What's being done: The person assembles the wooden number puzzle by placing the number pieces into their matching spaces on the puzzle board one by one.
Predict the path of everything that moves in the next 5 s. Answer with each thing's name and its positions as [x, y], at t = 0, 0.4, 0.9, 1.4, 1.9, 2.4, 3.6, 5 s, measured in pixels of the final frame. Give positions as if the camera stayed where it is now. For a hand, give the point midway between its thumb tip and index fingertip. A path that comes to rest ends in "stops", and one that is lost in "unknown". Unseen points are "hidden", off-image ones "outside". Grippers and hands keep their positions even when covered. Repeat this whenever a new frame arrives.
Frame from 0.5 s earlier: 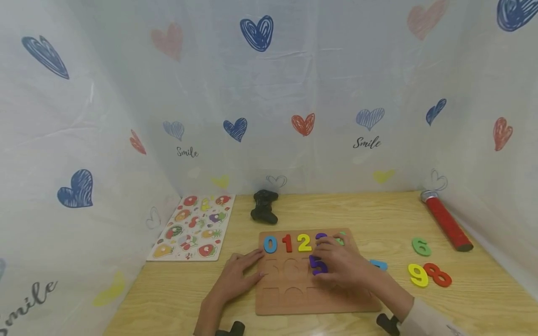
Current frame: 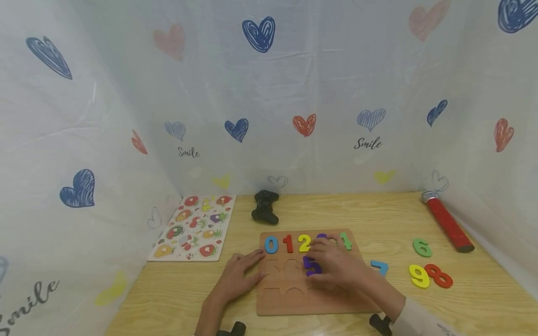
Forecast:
purple number 5 piece: [312, 267] [308, 267] [302, 268] [295, 268] [287, 267] [281, 268] [272, 269] [273, 271]
right hand: [304, 272] [299, 272] [294, 273] [288, 273] [280, 273] [272, 272] [264, 274] [285, 271]

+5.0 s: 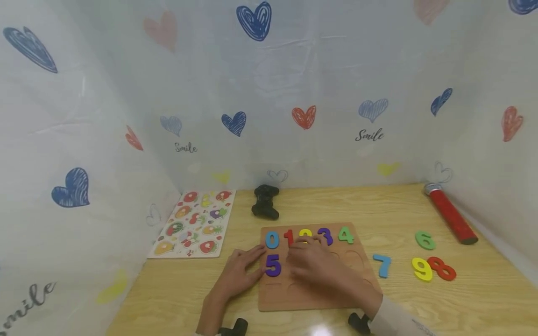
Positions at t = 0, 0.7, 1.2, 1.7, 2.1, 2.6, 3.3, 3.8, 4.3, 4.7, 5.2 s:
green number 6 piece: [425, 240] [425, 240] [425, 240] [425, 240] [425, 240] [425, 240] [425, 240] [427, 238] [426, 238] [420, 237] [408, 241]
right hand: [286, 267] [325, 262] [351, 258] [375, 255] [393, 251] [406, 249] [418, 244] [425, 243] [423, 242] [417, 243] [405, 245]

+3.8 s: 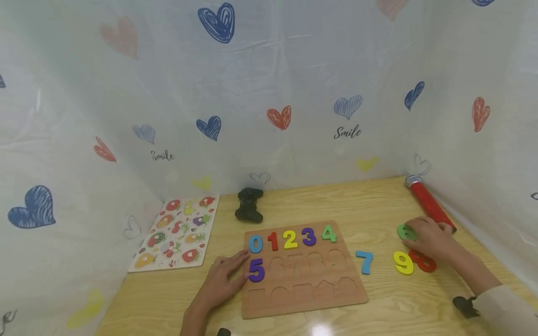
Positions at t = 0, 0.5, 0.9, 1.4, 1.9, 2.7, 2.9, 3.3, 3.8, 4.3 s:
green number 6 piece: [407, 232] [405, 232] [399, 232] [387, 236] [381, 239] [366, 243] [362, 245] [354, 247] [345, 251] [338, 254]
right hand: [406, 237] [404, 236] [397, 237] [386, 241] [379, 244] [364, 249] [361, 251] [354, 253] [343, 257] [335, 260]

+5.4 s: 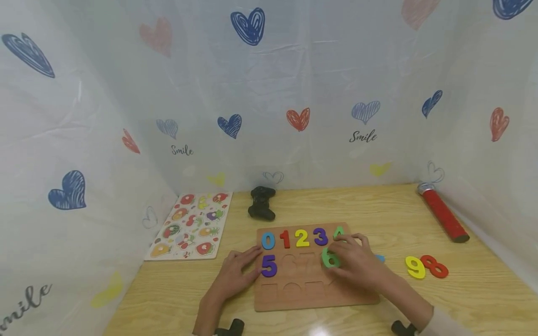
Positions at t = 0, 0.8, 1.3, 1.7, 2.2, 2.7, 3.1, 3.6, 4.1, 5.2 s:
green number 6 piece: [331, 259] [319, 261] [308, 261] [301, 261] [294, 262] [290, 263] stops
right hand: [326, 264] [314, 265] [303, 266] [296, 265] [288, 268] [284, 269] [284, 270] [292, 268] [314, 264] [354, 265]

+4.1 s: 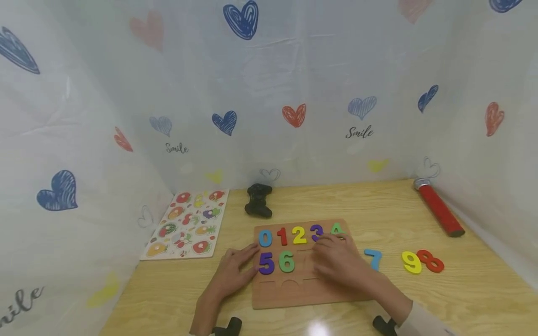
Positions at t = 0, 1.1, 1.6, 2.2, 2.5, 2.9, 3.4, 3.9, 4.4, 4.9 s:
blue number 7 piece: [374, 259] [374, 259] [374, 259] [375, 259] [375, 259] [372, 255] [364, 253] [355, 254] [348, 254] [339, 254]
right hand: [311, 261] [350, 261] [361, 261] [368, 265] [369, 266] [367, 262] [359, 261] [350, 261] [341, 261] [334, 261]

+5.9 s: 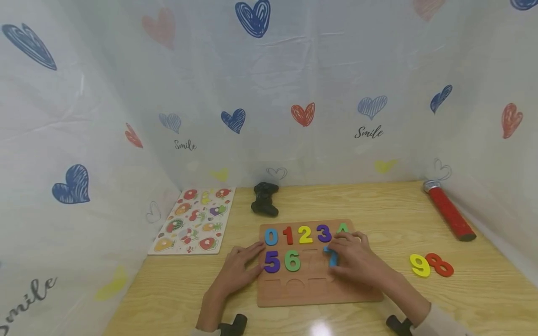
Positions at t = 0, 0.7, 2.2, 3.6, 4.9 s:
blue number 7 piece: [332, 257] [322, 257] [311, 258] stops
right hand: [326, 263] [316, 263] [306, 264] [343, 263] [391, 266]

